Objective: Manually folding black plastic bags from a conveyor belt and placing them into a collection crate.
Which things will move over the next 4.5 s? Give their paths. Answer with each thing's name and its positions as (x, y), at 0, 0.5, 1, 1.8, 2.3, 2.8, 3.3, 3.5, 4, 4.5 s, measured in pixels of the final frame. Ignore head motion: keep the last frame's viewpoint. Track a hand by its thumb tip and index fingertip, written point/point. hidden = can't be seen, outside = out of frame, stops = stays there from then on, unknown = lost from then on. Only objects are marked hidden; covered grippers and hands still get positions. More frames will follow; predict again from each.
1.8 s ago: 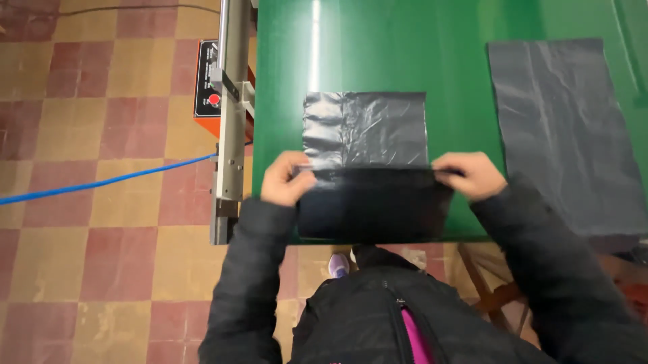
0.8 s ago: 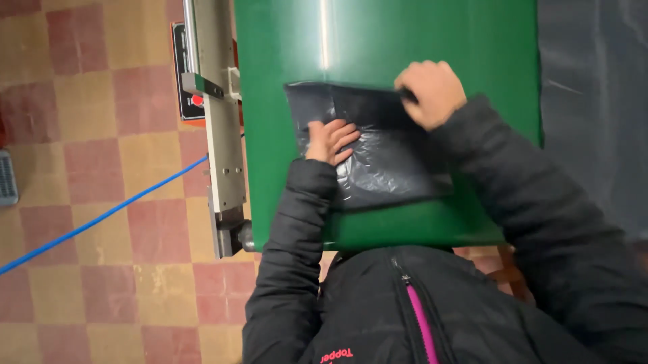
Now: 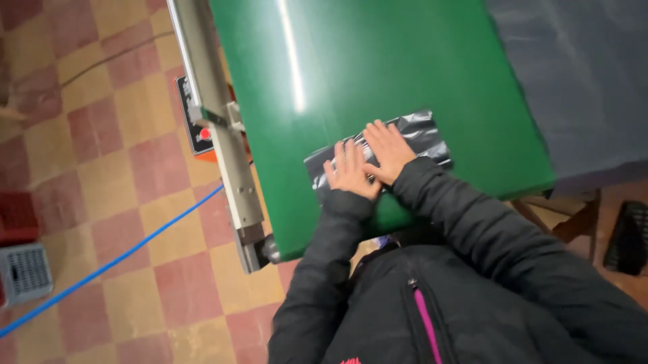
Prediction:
black plastic bag: (378, 155) (410, 171) (420, 178) (421, 100) stops
black plastic bag: (582, 81) (582, 81) (582, 81) (553, 78) (496, 72) (503, 75) (518, 65) (540, 53) (547, 72) (559, 95)
left hand: (374, 171)/(357, 140) (371, 211)/(368, 207) (371, 166)/(354, 170) (555, 169)/(563, 159) (437, 33)/(430, 26) (475, 35)/(453, 18) (424, 63)/(436, 66) (491, 84)/(473, 56) (510, 115)/(506, 108) (551, 69)/(528, 66)
right hand: (363, 158)/(365, 124) (387, 224)/(377, 210) (437, 204)/(424, 203) (603, 176)/(604, 156) (566, 37)/(576, 21) (537, 7)/outside (593, 72)/(588, 62) (589, 82)/(585, 72) (506, 134)/(500, 116) (574, 114)/(565, 104)

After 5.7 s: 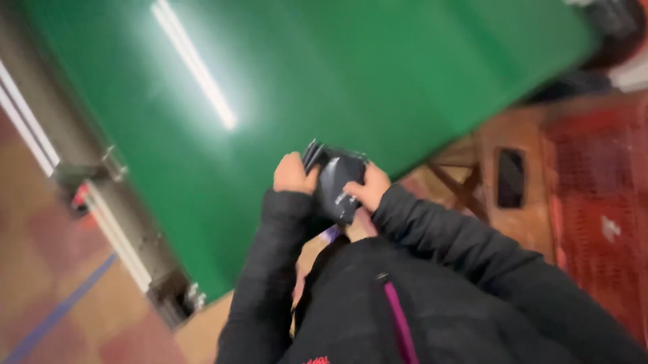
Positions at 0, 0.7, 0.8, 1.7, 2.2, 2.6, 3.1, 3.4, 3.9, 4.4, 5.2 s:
black plastic bag: (341, 185) outside outside hidden hidden hidden hidden hidden hidden hidden hidden
black plastic bag: hidden hidden (365, 58) (365, 58) (267, 152) (262, 189) (249, 165) (236, 150) (237, 143) (253, 134) (298, 152)
left hand: (318, 169)/(301, 165) (517, 189)/(529, 167) (475, 199)/(479, 180) (404, 236)/(397, 226) (294, 268)/(278, 249) (252, 268)/(246, 261) (176, 166)/(171, 171) (167, 159)/(154, 163) (181, 160)/(212, 147) (221, 156)/(204, 147) (284, 193)/(275, 196)
right hand: (348, 186)/(353, 163) outside outside (600, 137)/(582, 139) (375, 219)/(357, 205) (379, 183)/(373, 179) (244, 93)/(244, 89) (233, 85)/(230, 75) (244, 95)/(236, 88) (290, 153)/(275, 133) (312, 202)/(299, 192)

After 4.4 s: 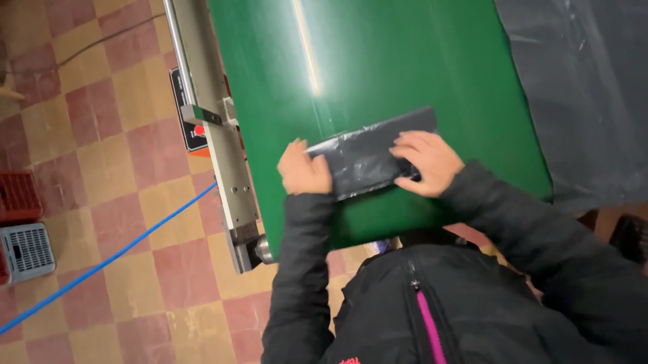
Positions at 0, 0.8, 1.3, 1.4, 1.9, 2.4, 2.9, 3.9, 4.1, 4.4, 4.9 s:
black plastic bag: (372, 155) (400, 174) (406, 160) (429, 141) (397, 116) stops
black plastic bag: (585, 96) (585, 96) (585, 96) (585, 96) (544, 58) (503, 57) (515, 55) (531, 65) (529, 76) (543, 80) (524, 112)
left hand: (325, 155)/(311, 140) (370, 206)/(360, 203) (396, 152)/(376, 149) (444, 156)/(430, 135) (586, 142)/(598, 132) outside outside (520, 92)/(510, 90) (521, 48)/(508, 75) (565, 43)/(537, 44) (518, 122)/(498, 115)
right hand: (396, 178)/(389, 156) (391, 219)/(382, 207) (465, 190)/(451, 191) (497, 202)/(483, 198) (629, 150)/(625, 139) outside outside (533, 109)/(527, 84) (550, 104)/(542, 93) (593, 84)/(578, 77) (553, 117)/(555, 95)

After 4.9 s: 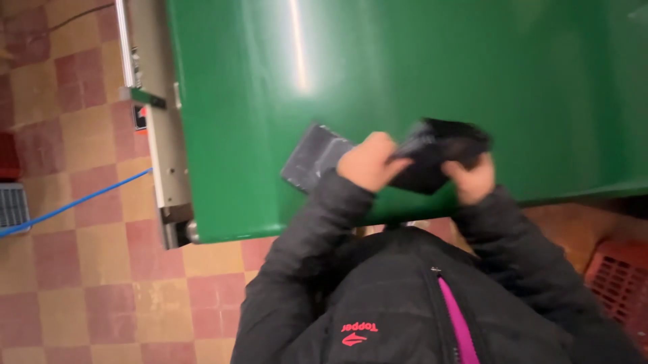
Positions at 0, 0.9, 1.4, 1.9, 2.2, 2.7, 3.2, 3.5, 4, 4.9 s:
black plastic bag: (316, 159) (311, 177) hidden hidden hidden hidden hidden hidden hidden hidden
black plastic bag: (440, 154) (314, 199) outside outside outside hidden hidden hidden hidden hidden
black plastic bag: hidden hidden hidden hidden (278, 155) (278, 155) (273, 200) (282, 225) (282, 181) (287, 182)
left hand: (407, 160)/(393, 151) (317, 174)/(309, 159) (473, 315)/(499, 308) (428, 318)/(435, 306) (395, 306)/(398, 293) (311, 271)/(304, 252) (247, 294)/(245, 283) (237, 266)/(235, 259) (224, 158)/(221, 160) (209, 173)/(247, 165)
right hand: (447, 162)/(452, 142) (331, 192)/(355, 157) (559, 357)/(588, 345) outside outside (432, 316)/(446, 279) (355, 282)/(343, 272) (367, 252)/(361, 244) (307, 124)/(308, 114) (337, 199)/(330, 193)

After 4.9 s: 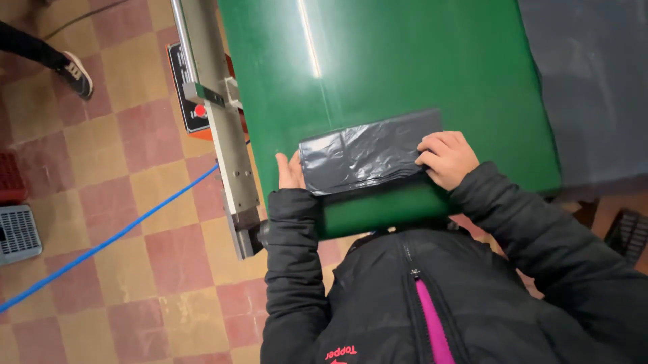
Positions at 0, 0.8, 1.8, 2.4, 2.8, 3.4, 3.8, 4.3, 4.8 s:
black plastic bag: (372, 154) (375, 175) (437, 170) (416, 113) stops
black plastic bag: (592, 91) (592, 91) (592, 91) (544, 89) (509, 53) (516, 53) (530, 56) (557, 46) (550, 74)
left hand: (276, 155)/(310, 142) (343, 215)/(335, 191) (455, 175)/(452, 152) (559, 154)/(578, 144) (463, 19)/(456, 14) (523, 18)/outside (437, 32)/(471, 32) (498, 100)/(501, 86) (537, 37)/(521, 64)
right hand: (427, 166)/(421, 161) (389, 192)/(392, 151) (525, 204)/(515, 191) outside (621, 4)/outside outside (642, 31)/(646, 20) (582, 86)/(588, 58) (565, 104)/(556, 97)

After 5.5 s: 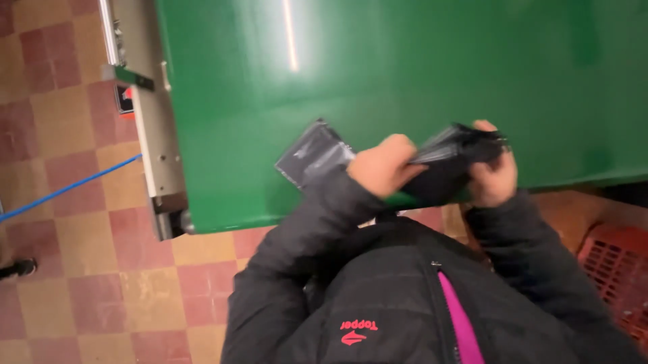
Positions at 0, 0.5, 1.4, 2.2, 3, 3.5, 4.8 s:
black plastic bag: (454, 162) (339, 186) (613, 316) (583, 248) outside outside hidden
black plastic bag: hidden hidden hidden (490, 112) (490, 112) (490, 112) (422, 71)
left hand: (418, 165)/(407, 153) (327, 163)/(308, 148) (484, 286)/(505, 280) (474, 268)/(482, 263) (442, 253)/(451, 234) (424, 214)/(442, 204) (359, 33)/(348, 24)
right hand: (468, 163)/(475, 134) (363, 183)/(370, 165) (622, 333)/(642, 324) (587, 278)/(570, 275) (597, 271)/(630, 259) outside (478, 119)/(496, 105)

